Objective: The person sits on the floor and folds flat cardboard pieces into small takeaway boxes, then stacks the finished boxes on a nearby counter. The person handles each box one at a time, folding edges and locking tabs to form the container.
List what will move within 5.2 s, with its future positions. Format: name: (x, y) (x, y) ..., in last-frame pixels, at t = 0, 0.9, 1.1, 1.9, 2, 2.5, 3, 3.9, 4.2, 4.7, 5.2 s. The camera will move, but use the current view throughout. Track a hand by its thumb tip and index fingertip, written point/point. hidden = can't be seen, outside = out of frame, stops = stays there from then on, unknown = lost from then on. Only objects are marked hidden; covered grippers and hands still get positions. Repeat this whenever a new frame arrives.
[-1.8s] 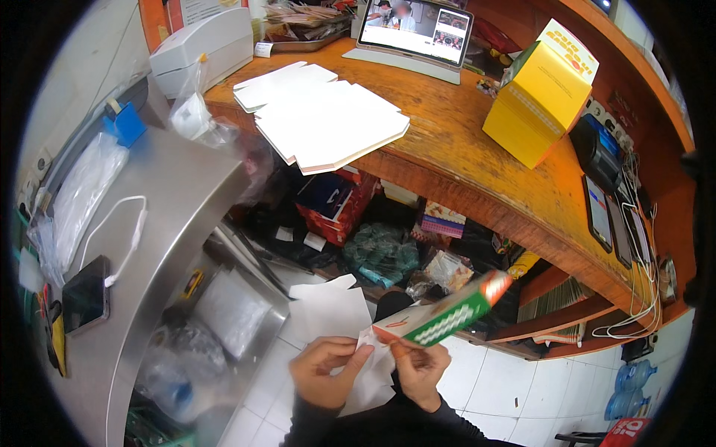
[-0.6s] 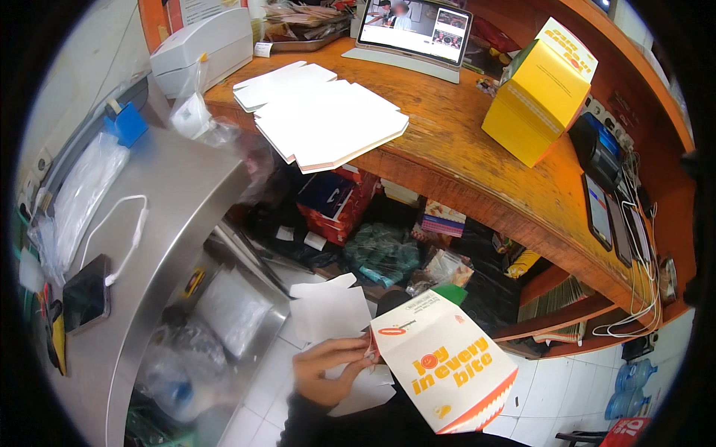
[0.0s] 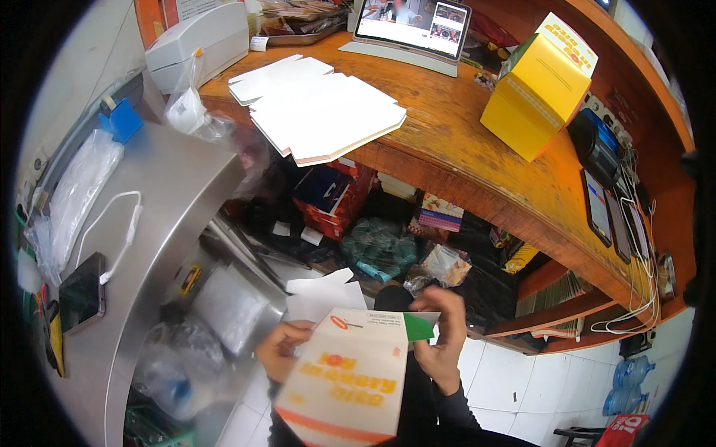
printed cardboard takeaway box: (356, 367) (311, 331) (311, 339) (362, 333) (375, 328) (373, 346) (382, 349) (361, 342) (369, 351) (355, 334) (347, 339)
left hand: (328, 347)/(308, 333) (355, 350)/(328, 322) (364, 351)/(330, 310) (340, 359)/(384, 349) (382, 395)/(392, 354) (360, 348)/(369, 337) (365, 353)/(357, 345) (316, 337)/(306, 345) (325, 337)/(311, 341) (358, 358)/(343, 345) (354, 352)/(347, 346)
right hand: (412, 322)/(427, 295) (376, 351)/(377, 339) (371, 358)/(374, 349) (407, 328)/(401, 309) (413, 324)/(405, 309) (375, 358)/(405, 329) (373, 355)/(378, 344) (378, 358)/(385, 346) (404, 335)/(408, 323) (386, 342)/(376, 332) (377, 351)/(379, 339)

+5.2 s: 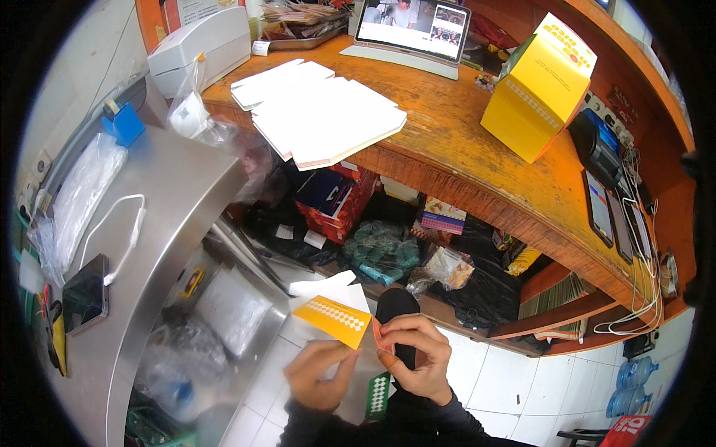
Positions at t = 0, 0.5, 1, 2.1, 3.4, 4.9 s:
printed cardboard takeaway box: (349, 341) (347, 335) (336, 345) (332, 351) (545, 82) (547, 91)
printed cardboard takeaway box: (330, 291) (330, 291) (330, 291) (330, 291) (330, 291) (343, 329)
left hand: (355, 354)/(349, 348) (364, 355)/(356, 344) (361, 359)/(344, 338) (334, 342)/(330, 321) (334, 336)/(315, 303) (317, 322)/(293, 294)
right hand: (378, 353)/(381, 341) (374, 357)/(376, 346) (368, 365)/(365, 353) (362, 406)/(366, 325) (559, 91)/(549, 86) (548, 88)/(539, 90)

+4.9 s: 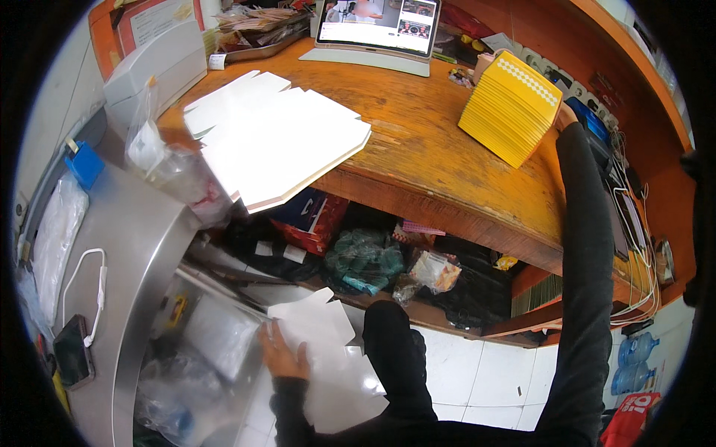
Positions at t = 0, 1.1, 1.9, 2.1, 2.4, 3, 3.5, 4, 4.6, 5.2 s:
printed cardboard takeaway box: (528, 80) (549, 63) stops
printed cardboard takeaway box: (327, 360) (328, 364) (353, 365) (351, 366) (353, 375) (372, 386) (377, 383) (366, 384) (380, 385) (390, 371)
left hand: (303, 347)/(274, 321) (295, 353)/(285, 329) (337, 380)/(329, 372) (329, 376)/(324, 379) (342, 384)/(334, 388) (348, 395)/(337, 400) (353, 396)/(341, 401) (339, 390)/(327, 395) (355, 401)/(348, 395) (367, 405)/(360, 402)
right hand: (529, 78)/(520, 81) (477, 274)/(447, 275) (356, 352)/(356, 342) (350, 360)/(353, 345) (350, 374)/(354, 361) (353, 393)/(358, 383) (349, 394)/(355, 386) (336, 394)/(339, 387) (378, 390)/(378, 377) (387, 387)/(391, 369)

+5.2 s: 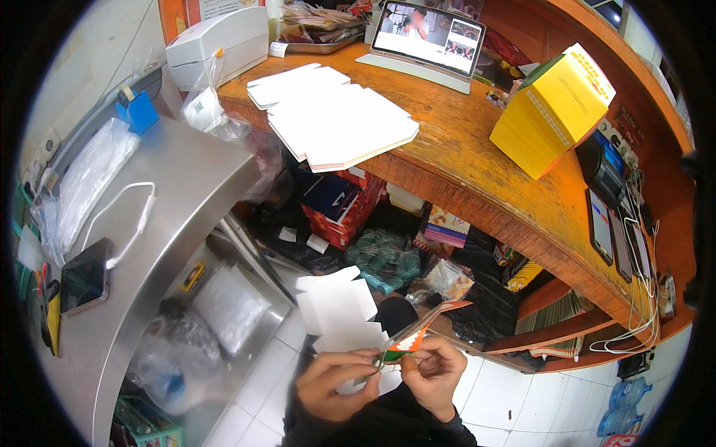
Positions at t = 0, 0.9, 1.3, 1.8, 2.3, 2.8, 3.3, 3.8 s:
printed cardboard takeaway box: (408, 339) (413, 343) (414, 337) (412, 364) (410, 351) (409, 336) (400, 359) (405, 357)
left hand: (377, 376)/(373, 369) (385, 375)/(383, 365) (390, 376)/(390, 366) (379, 371)/(375, 362) (377, 381)/(367, 368) (384, 370)/(375, 363) (366, 369)/(358, 361) (370, 366)/(371, 357)
right hand: (399, 361)/(406, 343) (401, 360)/(407, 351) (403, 358)/(410, 346) (380, 370)/(385, 358) (371, 368)/(376, 357) (376, 363)/(384, 346) (365, 370)/(370, 358) (372, 361)/(380, 350)

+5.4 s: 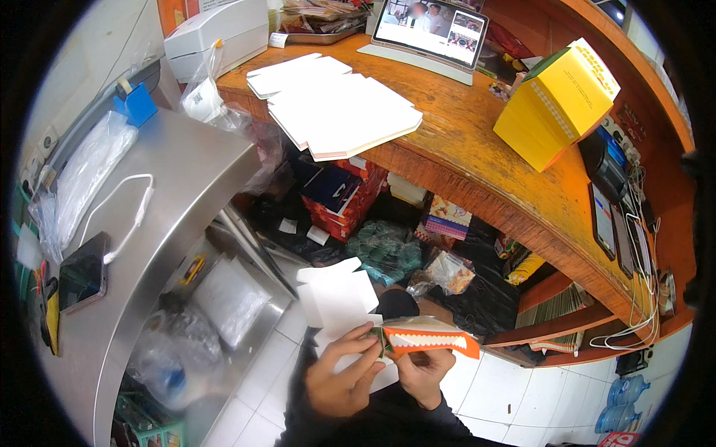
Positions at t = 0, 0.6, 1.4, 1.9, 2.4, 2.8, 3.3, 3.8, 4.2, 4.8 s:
printed cardboard takeaway box: (414, 341) (401, 327) (370, 340) (357, 358) (368, 351) (358, 348) (349, 342) (341, 317) (387, 324) (380, 312)
left hand: (383, 357)/(381, 350) (368, 348)/(363, 340) (349, 345)/(329, 347) (318, 338)/(308, 344) (354, 343)/(325, 330) (358, 349)/(349, 339) (365, 360)/(354, 350) (359, 345)/(341, 339) (393, 355)/(374, 328) (366, 355)/(364, 337)
right hand: (383, 348)/(393, 334) (368, 359)/(371, 335) (354, 384)/(349, 355) (380, 357)/(392, 334) (401, 345)/(389, 342) (390, 377)/(395, 358) (382, 378)/(389, 372) (377, 354)/(387, 338) (415, 330)/(429, 330) (393, 360)/(394, 327)

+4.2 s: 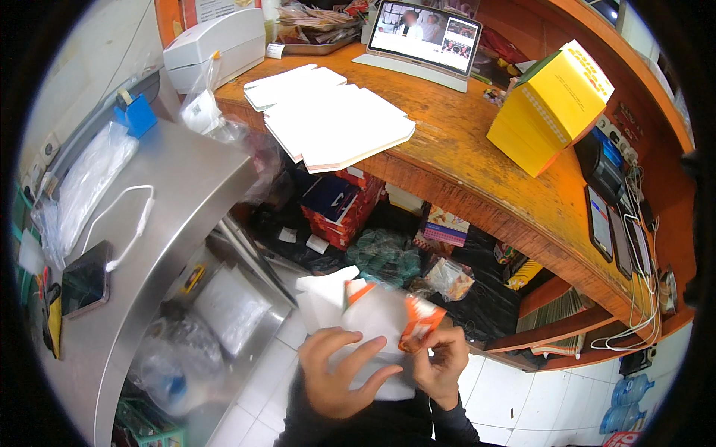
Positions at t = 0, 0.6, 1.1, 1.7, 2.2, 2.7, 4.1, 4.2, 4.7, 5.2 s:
printed cardboard takeaway box: (383, 335) (375, 323) (375, 312) (425, 314) (414, 315) (436, 350) (327, 319) (321, 323) (315, 333) (313, 355)
left hand: (388, 365)/(368, 339) (363, 365)/(360, 347) (355, 372)/(354, 361) (364, 361)/(376, 331) (364, 348)/(354, 350) (381, 363)/(376, 352) (373, 361)/(356, 325) (369, 356)/(351, 323) (364, 354)/(345, 324) (378, 369)/(341, 313)
right hand: (410, 340)/(425, 340) (389, 370)/(389, 338) (400, 352)/(439, 295) (373, 368)/(395, 323) (399, 345)/(406, 330) (371, 376)/(378, 350) (398, 345)/(378, 332) (394, 347)/(379, 334) (380, 356)/(383, 345) (381, 367)/(385, 358)

